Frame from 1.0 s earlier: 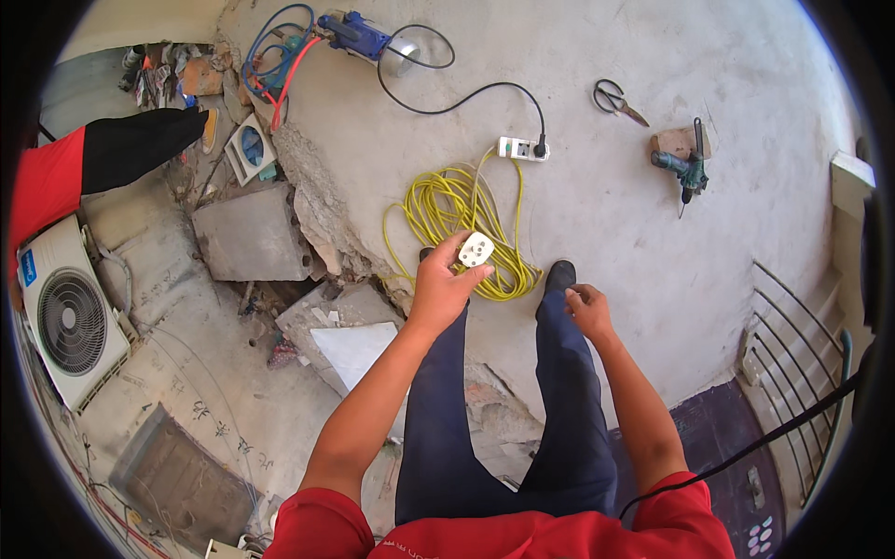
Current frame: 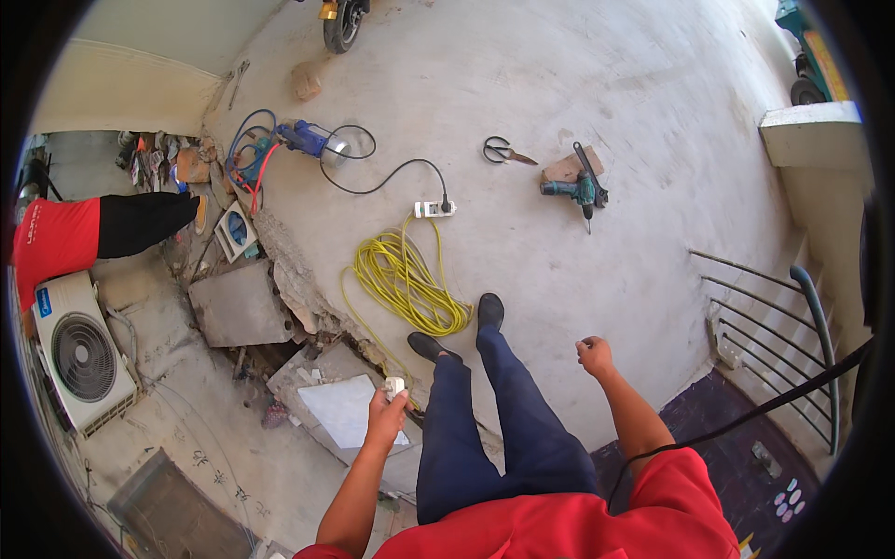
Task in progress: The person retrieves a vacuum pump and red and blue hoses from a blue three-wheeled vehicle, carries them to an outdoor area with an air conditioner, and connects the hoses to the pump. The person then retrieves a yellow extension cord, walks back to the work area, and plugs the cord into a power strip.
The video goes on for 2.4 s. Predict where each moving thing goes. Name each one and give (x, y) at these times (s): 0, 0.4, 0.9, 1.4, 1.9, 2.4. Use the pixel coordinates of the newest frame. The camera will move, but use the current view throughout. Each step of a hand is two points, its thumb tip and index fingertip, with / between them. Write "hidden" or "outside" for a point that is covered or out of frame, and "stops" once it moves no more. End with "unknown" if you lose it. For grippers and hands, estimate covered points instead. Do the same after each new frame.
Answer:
white plug of yellow extension cord: (394, 387) (405, 401) (455, 401) (524, 222) (523, 165) (523, 165)
left hand: (403, 394)/(400, 390) (415, 407)/(415, 410) (467, 400)/(471, 410) (525, 254)/(513, 250) (477, 318)/(474, 317) (509, 347)/(505, 347)
right hand: (575, 343)/(578, 346) (567, 317)/(569, 318) (609, 283)/(611, 286) (658, 224)/(658, 227) (608, 181)/(611, 183) (610, 173)/(609, 187)

